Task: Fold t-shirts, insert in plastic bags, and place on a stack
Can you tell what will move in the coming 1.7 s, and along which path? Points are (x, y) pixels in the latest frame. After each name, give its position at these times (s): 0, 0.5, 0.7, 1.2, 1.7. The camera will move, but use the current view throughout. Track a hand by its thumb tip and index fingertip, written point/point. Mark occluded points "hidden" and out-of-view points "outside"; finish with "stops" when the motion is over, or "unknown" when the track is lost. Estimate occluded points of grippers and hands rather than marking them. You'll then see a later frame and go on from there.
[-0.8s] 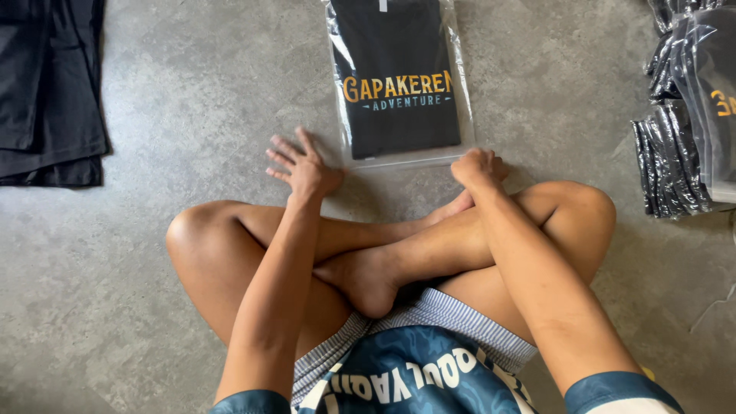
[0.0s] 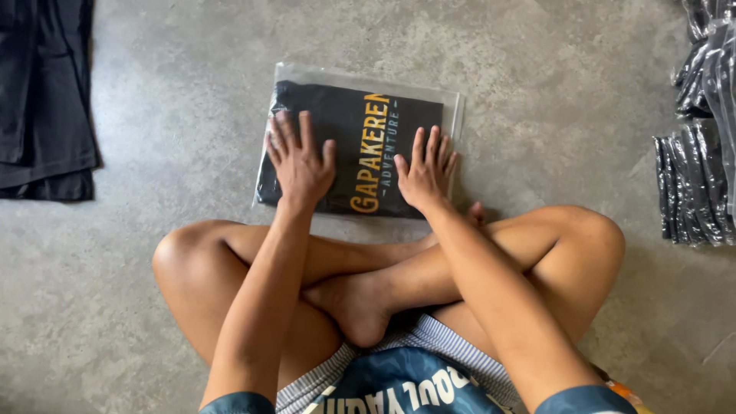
black t-shirt in clear plastic bag: (358, 145) (365, 141) (366, 140) (372, 145) outside
left hand: (337, 147)/(311, 115) (328, 143)/(297, 119) (285, 149)/(257, 146) (293, 162)/(280, 160) outside
right hand: (400, 156)/(422, 126) (406, 143)/(428, 114) (450, 134)/(482, 125) (452, 147)/(454, 145) outside

